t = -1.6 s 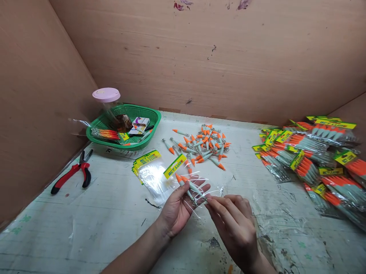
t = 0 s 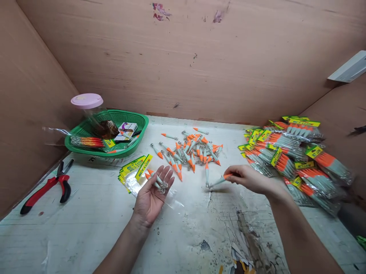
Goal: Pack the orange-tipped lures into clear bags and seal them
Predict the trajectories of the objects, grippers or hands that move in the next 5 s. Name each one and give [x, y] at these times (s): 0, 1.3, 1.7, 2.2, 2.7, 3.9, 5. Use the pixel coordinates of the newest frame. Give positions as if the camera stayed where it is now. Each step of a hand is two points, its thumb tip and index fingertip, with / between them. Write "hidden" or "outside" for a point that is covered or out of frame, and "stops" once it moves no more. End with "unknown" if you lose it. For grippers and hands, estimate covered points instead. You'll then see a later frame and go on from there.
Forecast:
clear bag with yellow header: [156, 181] [163, 183] [172, 185] [175, 191] [177, 192] [176, 190] [178, 195]
orange-tipped lure: [154, 183] [160, 186] [168, 190] [171, 195] [173, 197] [172, 198] [175, 205]
orange-tipped lure: [157, 178] [164, 182] [172, 187] [175, 190] [178, 192] [176, 194] [179, 201]
orange-tipped lure: [219, 181] [219, 189] [185, 192] [183, 191] [181, 187] [180, 190] [182, 195]
orange-tipped lure: [207, 174] [207, 174] [207, 174] [207, 174] [207, 174] [185, 190] [185, 188]
left hand: [157, 177]/[160, 166] [166, 178]/[170, 171] [173, 183]/[178, 175] [175, 185]/[179, 178] [180, 190]/[185, 180] [179, 187]/[184, 183] [180, 191]/[183, 178]
right hand: [222, 174]/[224, 178] [227, 206]/[223, 197] [201, 212]/[187, 208] [199, 210]/[192, 199] [198, 207]/[189, 202] [203, 214]/[194, 209] [208, 200]/[201, 198]

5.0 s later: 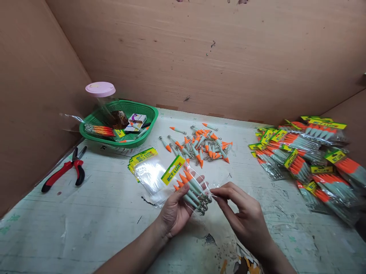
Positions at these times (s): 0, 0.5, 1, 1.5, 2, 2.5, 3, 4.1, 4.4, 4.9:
clear bag with yellow header: [188, 187] [189, 190] [187, 185] [180, 181] [179, 180] [180, 182] [182, 183] [190, 188] [193, 189] [198, 191]
orange-tipped lure: [184, 197] [184, 198] [182, 192] [176, 188] [175, 187] [176, 188] [177, 188] [184, 195] [187, 197] [189, 198]
orange-tipped lure: [188, 193] [190, 194] [186, 188] [179, 184] [179, 183] [180, 184] [181, 184] [188, 192] [191, 194] [194, 196]
orange-tipped lure: [190, 188] [192, 189] [188, 183] [181, 179] [181, 178] [182, 179] [183, 180] [192, 189] [196, 192] [198, 195]
orange-tipped lure: [194, 182] [195, 184] [191, 178] [184, 175] [184, 174] [185, 176] [186, 176] [196, 184] [200, 189] [202, 193]
orange-tipped lure: [224, 155] [224, 155] [225, 154] [222, 184] [222, 181] [222, 203] [212, 210] [205, 189] [205, 188] [207, 192]
left hand: [190, 184]/[191, 171] [189, 183]/[190, 173] [187, 180]/[187, 172] [181, 176]/[181, 167] [180, 175]/[182, 167] [181, 176]/[183, 169] [183, 176]/[184, 169] [191, 184]/[195, 176] [197, 187]/[201, 184] [198, 224]/[206, 194]
right hand: [219, 195]/[212, 193] [213, 201]/[208, 200] [225, 160]/[225, 160] [230, 177]/[222, 175] [227, 198]/[220, 192] [243, 232]/[227, 223] [232, 240]/[215, 237] [225, 218]/[214, 214] [220, 212]/[215, 207] [216, 219]/[211, 220]

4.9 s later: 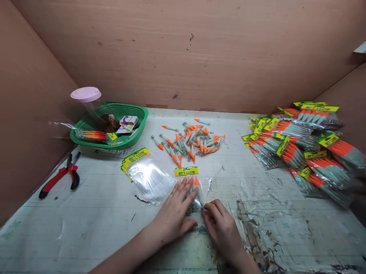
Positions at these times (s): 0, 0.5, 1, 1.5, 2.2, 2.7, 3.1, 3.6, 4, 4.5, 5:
clear bag with yellow header: [190, 187] [189, 191] [189, 190] [189, 190] [194, 212] [193, 213] [194, 210] [313, 161] [306, 158] [297, 167] [297, 167]
clear bag with yellow header: [149, 175] [149, 175] [149, 175] [149, 175] [149, 175] [149, 175] [149, 175] [149, 175] [149, 175] [149, 175] [166, 181]
orange-tipped lure: [180, 194] [183, 195] [182, 194] [182, 194] [185, 215] [185, 216] [185, 212] hidden hidden hidden hidden
orange-tipped lure: [184, 192] [187, 194] [186, 193] [186, 193] [190, 215] [190, 215] [190, 212] hidden hidden hidden hidden
orange-tipped lure: [188, 190] [191, 193] [190, 193] [190, 192] [194, 214] [194, 214] [194, 212] hidden hidden hidden hidden
orange-tipped lure: [192, 189] [195, 192] [194, 192] [194, 192] [199, 214] [199, 215] [199, 213] hidden hidden hidden hidden
orange-tipped lure: [196, 187] [199, 191] [198, 190] [198, 191] [204, 216] [203, 216] [204, 215] hidden hidden hidden hidden
left hand: [191, 218]/[197, 189] [187, 216]/[179, 190] [184, 218]/[174, 199] [174, 222]/[188, 213] [176, 249]/[185, 251] [180, 235]/[182, 243] [190, 226]/[182, 232] unknown
right hand: [207, 213]/[202, 214] [209, 221]/[205, 221] [190, 232]/[190, 240] [241, 213]/[232, 203] [220, 264]/[207, 256] [211, 230]/[211, 243] [206, 227]/[210, 230] [334, 170]/[325, 165] [304, 167]/[303, 160] [209, 197]/[206, 187] [181, 202]/[179, 196]

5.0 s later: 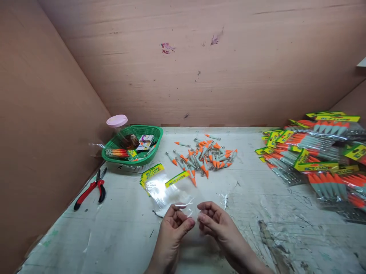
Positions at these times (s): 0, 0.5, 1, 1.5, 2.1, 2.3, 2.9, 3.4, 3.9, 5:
clear bag with yellow header: [182, 195] [156, 181] [158, 180] [164, 184] [165, 184] [167, 184] [179, 189] [189, 190] [191, 189] [176, 189]
orange-tipped lure: hidden hidden [216, 180] [236, 190] [229, 189] [228, 184] [199, 200] [190, 193] [194, 190] [174, 190]
orange-tipped lure: hidden hidden hidden hidden hidden hidden [212, 189] [212, 189] hidden [217, 194]
left hand: [195, 219]/[186, 208] [161, 172]/[159, 173] [163, 175]/[162, 174] [171, 178]/[169, 177] [171, 179]/[170, 177] [173, 179]/[172, 178] [184, 183]/[183, 184] [190, 188]/[197, 183] [186, 186]/[201, 184] [174, 182]/[180, 174]
right hand: [198, 215]/[196, 211] [192, 177]/[193, 178] [222, 181]/[218, 182] [241, 186]/[237, 186] [224, 191]/[222, 192] [235, 196]/[231, 192] [217, 222]/[205, 214] [210, 217]/[198, 208] [215, 219]/[202, 212] [233, 210]/[221, 206]

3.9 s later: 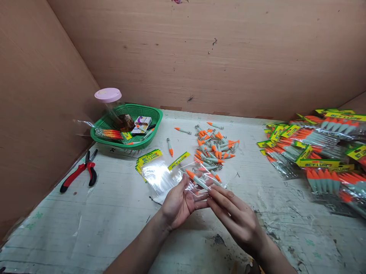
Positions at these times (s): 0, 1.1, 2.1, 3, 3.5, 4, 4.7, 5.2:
clear bag with yellow header: [193, 179] [176, 177] [189, 176] [167, 171] [170, 172] [172, 171] [178, 175] [184, 175]
orange-tipped lure: [198, 180] [173, 178] [183, 179] [162, 172] [165, 173] [169, 175] [172, 176] [178, 178]
orange-tipped lure: hidden [218, 185] [187, 176] [165, 168] [169, 169] [172, 171] [176, 172] [183, 175]
orange-tipped lure: hidden hidden hidden [209, 181] [223, 190] [221, 190] [208, 208] [192, 175]
orange-tipped lure: hidden hidden hidden hidden [223, 204] [222, 203] [247, 194] [247, 194]
left hand: [188, 175]/[203, 174] [175, 170]/[180, 162] [191, 179]/[193, 167] [166, 166]/[168, 156] [170, 167]/[173, 158] [174, 169]/[177, 160] [179, 170]/[182, 162] [188, 175]/[193, 167]
right hand: [219, 212]/[206, 204] [235, 202]/[223, 197] [211, 207]/[200, 203] [213, 187]/[206, 184] [226, 198]/[223, 194] [217, 200]/[217, 198] [229, 238]/[218, 229] [211, 195]/[201, 188]

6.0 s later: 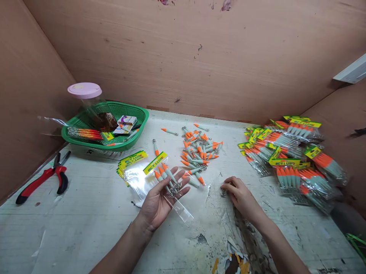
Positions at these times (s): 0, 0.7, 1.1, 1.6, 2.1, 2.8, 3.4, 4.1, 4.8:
clear bag with yellow header: [167, 180] [170, 182] [173, 182] [167, 179] [149, 172] [162, 177] [172, 178] [177, 184] [191, 204]
orange-tipped lure: [162, 181] [164, 185] [167, 187] [161, 183] [144, 176] [157, 181] [164, 184] [170, 190] [183, 202]
orange-tipped lure: [166, 177] [169, 182] [172, 183] [165, 180] [147, 172] [161, 177] [168, 180] [175, 187] [187, 202]
orange-tipped lure: [170, 174] [172, 177] [176, 179] [168, 176] [150, 167] [164, 173] [172, 177] [180, 184] [192, 202]
orange-tipped lure: [227, 190] [198, 210] [184, 183] [172, 172] [152, 163] [167, 169] [176, 173] [184, 182] [197, 203]
orange-tipped lure: [193, 182] [193, 182] [193, 182] [193, 182] [188, 183] [196, 207] [188, 185] [190, 181] [201, 207]
left hand: [171, 177]/[175, 168] [172, 176]/[177, 171] [175, 179]/[181, 175] [167, 175]/[173, 167] [146, 168]/[153, 156] [165, 172]/[170, 166] [173, 178]/[181, 177] [185, 190]/[190, 182] [193, 233]/[200, 218]
right hand: [229, 189]/[221, 189] [222, 236]/[206, 235] [203, 207]/[193, 200] [207, 177]/[206, 177] [192, 188]/[188, 186] [216, 235]/[207, 229] [206, 206]/[195, 204] [205, 203]/[201, 197] [209, 237]/[207, 235]

